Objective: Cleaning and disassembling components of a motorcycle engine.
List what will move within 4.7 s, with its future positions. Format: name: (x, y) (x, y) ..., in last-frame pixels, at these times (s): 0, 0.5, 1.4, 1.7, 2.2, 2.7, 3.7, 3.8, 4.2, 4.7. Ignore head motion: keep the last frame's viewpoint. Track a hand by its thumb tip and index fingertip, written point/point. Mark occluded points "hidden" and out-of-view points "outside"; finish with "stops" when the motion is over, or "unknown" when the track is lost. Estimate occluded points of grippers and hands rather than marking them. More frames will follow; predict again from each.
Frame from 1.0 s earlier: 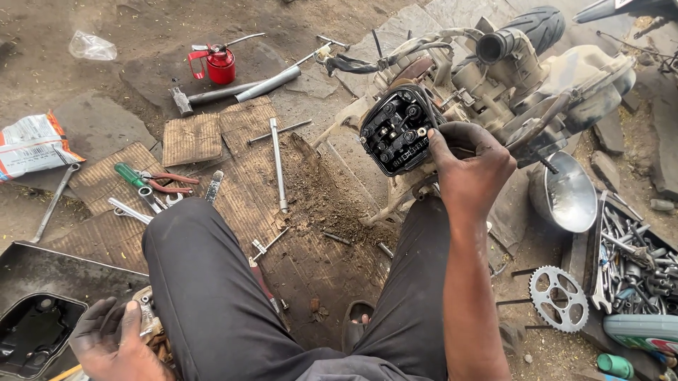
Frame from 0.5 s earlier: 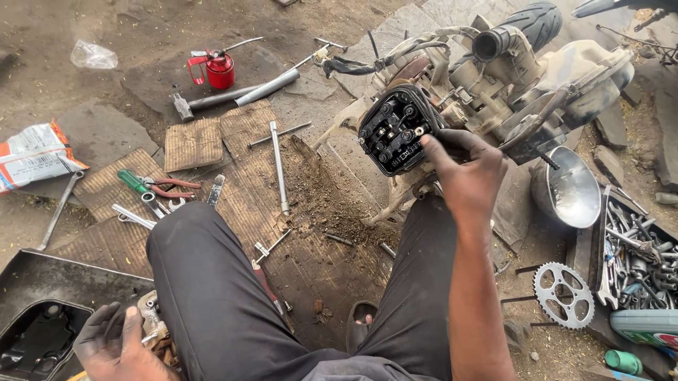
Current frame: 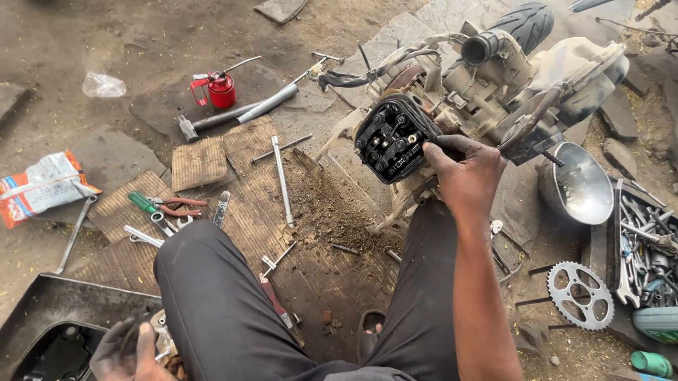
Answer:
black rubber valve cover gasket: (395, 138) (395, 138) (394, 142) (391, 151) (397, 152) (402, 152) hidden hidden hidden (394, 150)
left hand: (146, 330)/(122, 334) (216, 239)/(198, 224) (373, 114)/(373, 119) (387, 128)/(382, 126) (448, 155)/(448, 138) (438, 166)/(441, 158) (440, 161)/(441, 151) (439, 163)/(440, 154) (437, 163)/(439, 155) (400, 157)/(394, 127)
right hand: (432, 145)/(438, 137) (430, 153)/(436, 143) (432, 171)/(442, 161) (435, 171)/(447, 159) (437, 174)/(443, 161) (435, 173)/(441, 161) (430, 177)/(441, 164) (430, 177)/(440, 164) (432, 177)/(441, 165) (433, 177)/(439, 170)

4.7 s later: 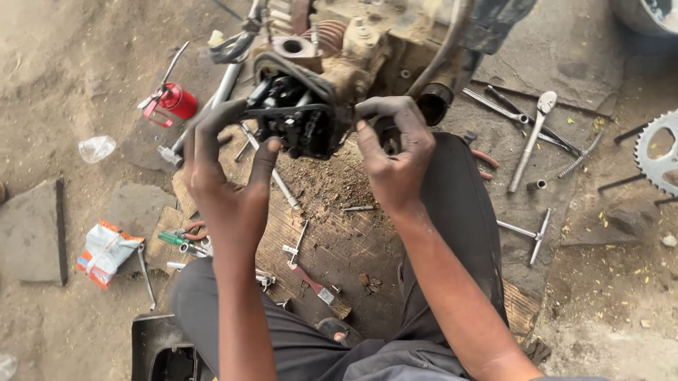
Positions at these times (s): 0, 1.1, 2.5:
left hand: (280, 139)/(244, 110) (335, 155)/(331, 150) (326, 160)/(331, 152)
right hand: (365, 123)/(363, 113) (365, 115)/(365, 108) (350, 131)/(358, 123)

